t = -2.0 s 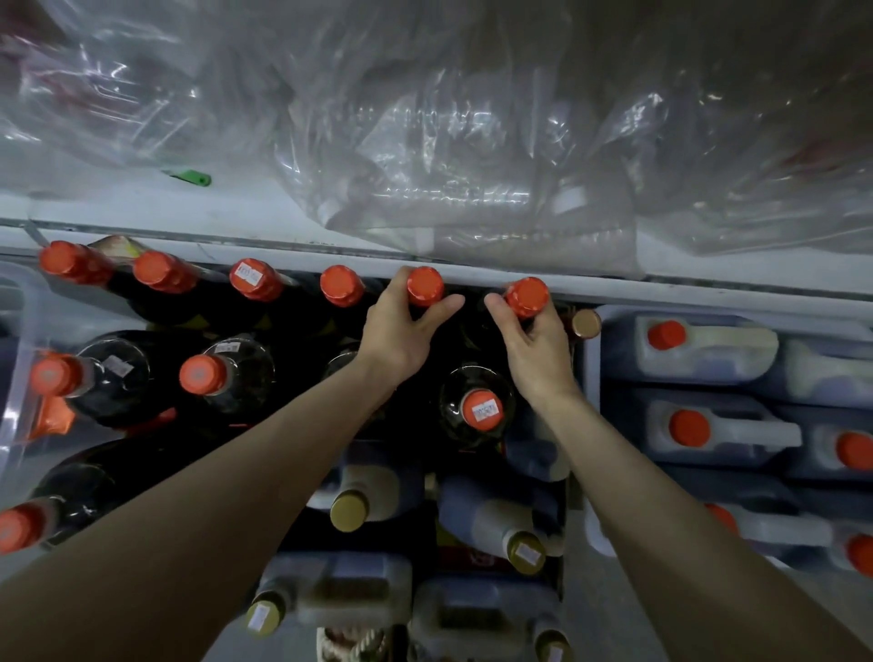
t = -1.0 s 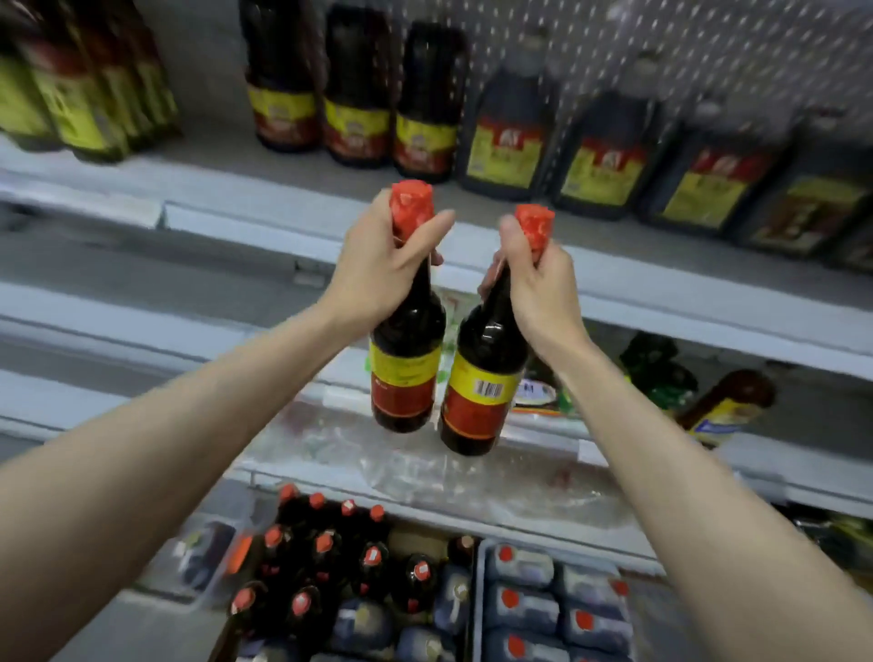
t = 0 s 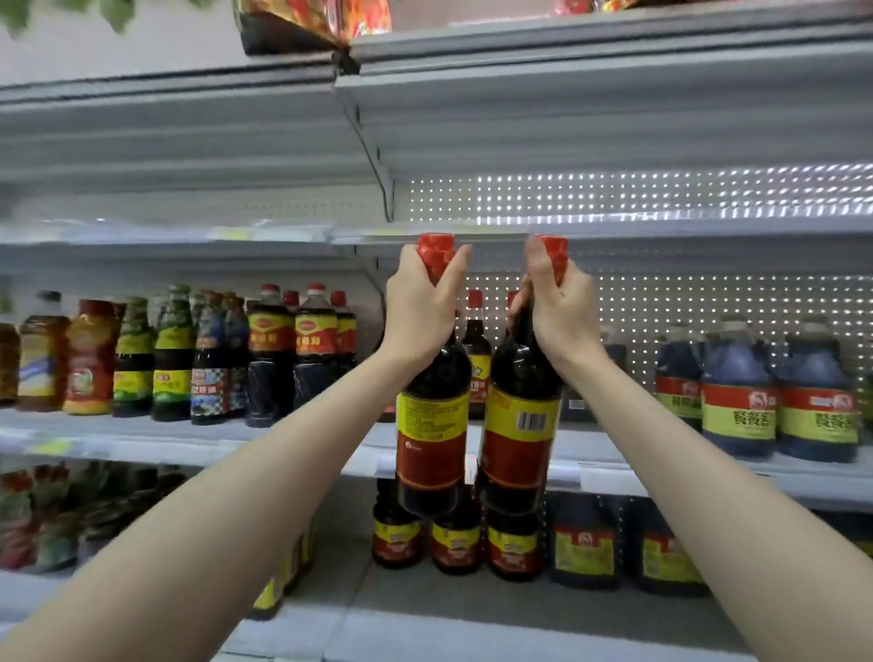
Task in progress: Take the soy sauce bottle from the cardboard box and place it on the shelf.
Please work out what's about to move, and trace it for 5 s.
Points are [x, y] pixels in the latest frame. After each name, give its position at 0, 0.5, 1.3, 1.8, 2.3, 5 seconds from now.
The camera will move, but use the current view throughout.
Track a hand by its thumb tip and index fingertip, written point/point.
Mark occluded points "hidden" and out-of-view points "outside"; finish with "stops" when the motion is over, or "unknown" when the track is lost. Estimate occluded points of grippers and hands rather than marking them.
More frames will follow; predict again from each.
red-capped soy sauce bottle: [432, 389] [416, 347] [436, 373] [437, 376] [439, 368] hidden
red-capped soy sauce bottle: [524, 390] [491, 347] [492, 378] [494, 381] [486, 367] [491, 370]
left hand: [463, 245]/[443, 267] [418, 234]/[405, 250] [446, 273]/[436, 290] [439, 291]/[436, 300] [416, 342]/[429, 352] unknown
right hand: [526, 240]/[519, 286] [459, 228]/[461, 258] [472, 272]/[472, 296] [470, 280]/[478, 293] [456, 340]/[459, 335] unknown

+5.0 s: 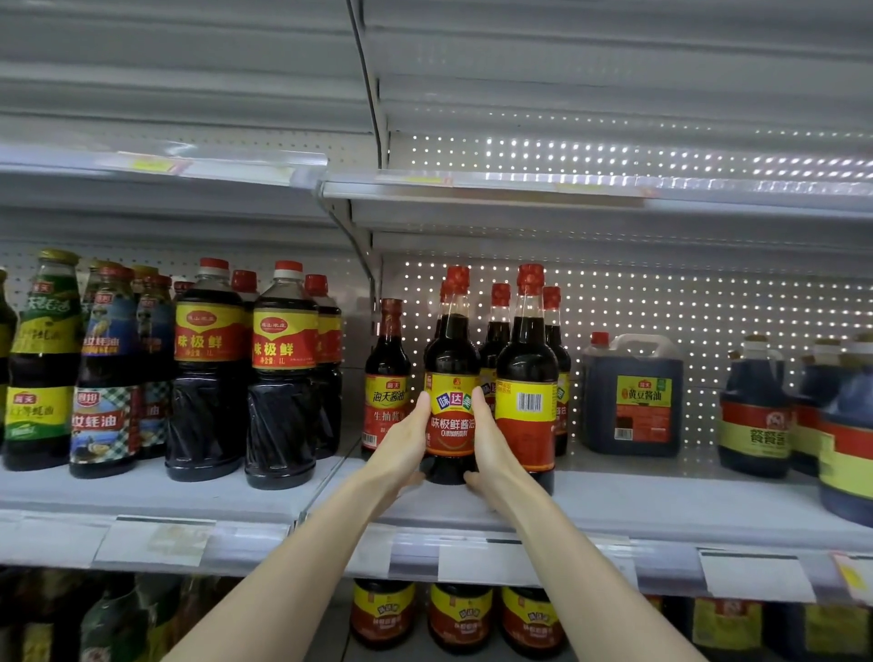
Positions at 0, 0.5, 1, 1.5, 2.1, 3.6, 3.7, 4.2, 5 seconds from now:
red-capped soy sauce bottle: [527, 390] [527, 390] [522, 388] [514, 390] [512, 388] [507, 385] [510, 377] stops

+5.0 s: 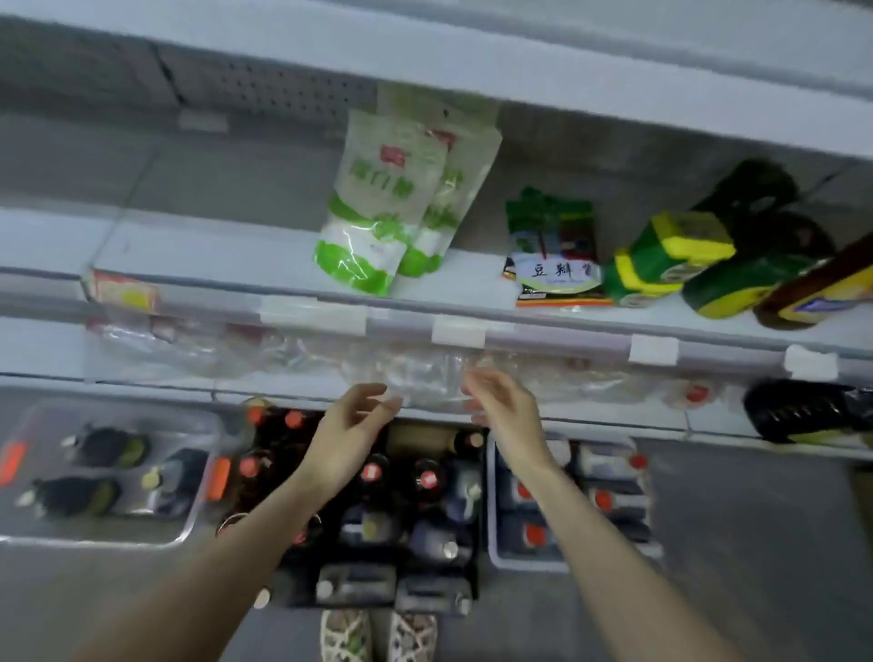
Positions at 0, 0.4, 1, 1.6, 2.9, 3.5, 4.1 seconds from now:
left hand: [410, 392]/[398, 388] [372, 440]/[369, 437] [341, 435]/[330, 414] [343, 427]/[340, 416] unknown
right hand: [466, 380]/[465, 379] [423, 441]/[424, 439] [354, 433]/[366, 416] [359, 425]/[365, 418] unknown

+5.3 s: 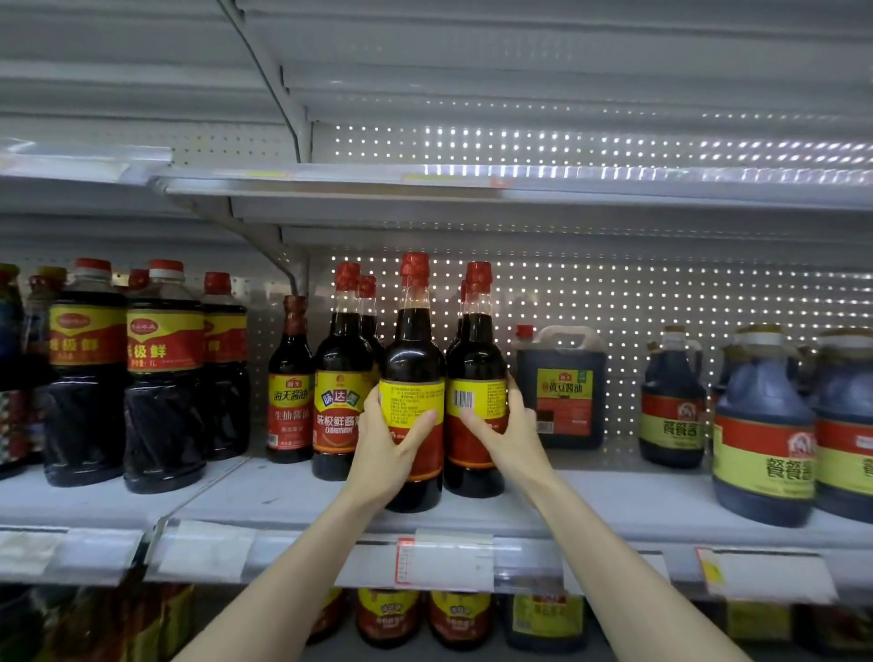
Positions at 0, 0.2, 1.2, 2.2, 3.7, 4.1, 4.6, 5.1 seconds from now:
red-capped soy sauce bottle: [412, 392] [412, 392] [411, 393] [412, 392] [384, 396] [374, 396] [358, 396] [341, 393]
left hand: [437, 407]/[401, 382] [437, 415]/[397, 382] [433, 416]/[397, 383] [432, 419]/[399, 383] [362, 413]/[358, 404] [353, 412]/[356, 409] [334, 408]/[340, 397] [303, 417]/[312, 404]
right hand: [455, 407]/[488, 375] [457, 413]/[486, 382] [467, 429]/[506, 390] [465, 441]/[498, 401] [398, 417]/[389, 412] [401, 411]/[383, 411] [366, 397]/[356, 400] [359, 407]/[352, 406]

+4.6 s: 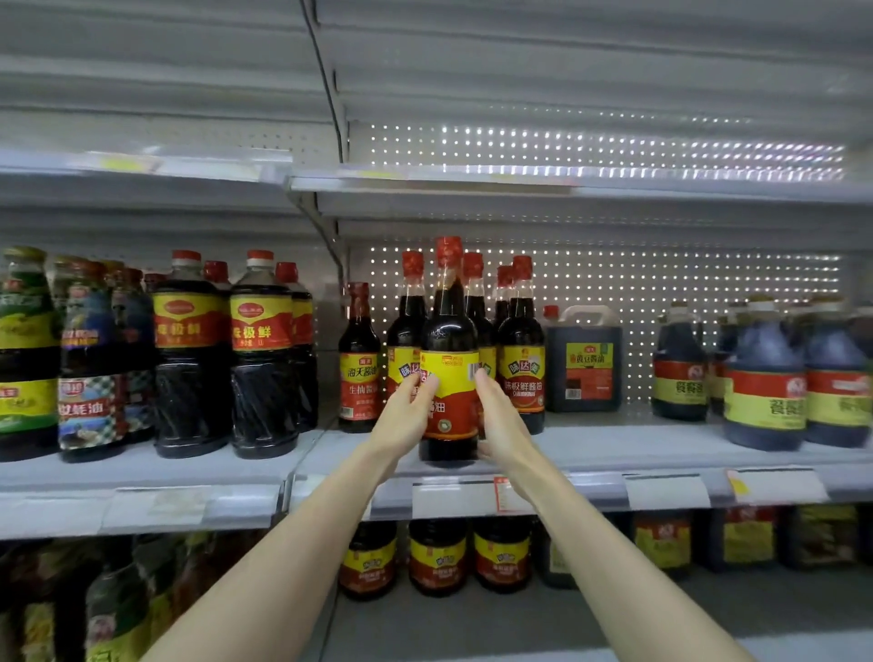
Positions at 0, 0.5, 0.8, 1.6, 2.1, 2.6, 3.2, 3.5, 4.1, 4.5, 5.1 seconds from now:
red-capped soy sauce bottle: [449, 363] [432, 362] [426, 362] [413, 362] [416, 362] [416, 361] [415, 354] stops
left hand: [437, 372]/[428, 366] [413, 380]/[406, 373] [421, 392]/[417, 368] [408, 406]/[394, 381] [409, 406]/[394, 379] [410, 407]/[396, 382] [493, 490]/[455, 460] outside/[509, 653] outside outside outside
right hand: [472, 360]/[451, 366] [459, 370]/[441, 373] [450, 369]/[444, 367] [433, 388]/[437, 367] [436, 390]/[443, 365] [434, 393]/[446, 368] [538, 478]/[536, 448] [593, 652]/[579, 624] outside outside outside

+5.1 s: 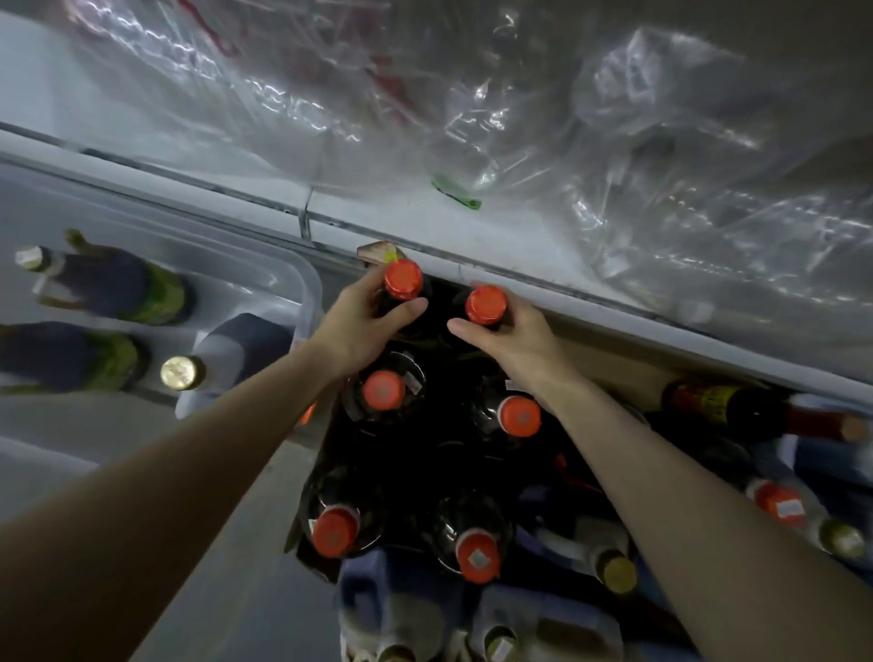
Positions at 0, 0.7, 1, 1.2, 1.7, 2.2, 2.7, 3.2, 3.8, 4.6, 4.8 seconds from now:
red-capped soy sauce bottle: [400, 308] [381, 289] hidden hidden hidden hidden hidden hidden hidden hidden hidden
red-capped soy sauce bottle: [473, 325] [491, 307] hidden hidden hidden hidden hidden hidden hidden hidden hidden
left hand: [419, 304]/[415, 284] [416, 248]/[403, 240] unknown
right hand: [447, 320]/[462, 285] [469, 273]/[485, 267] unknown

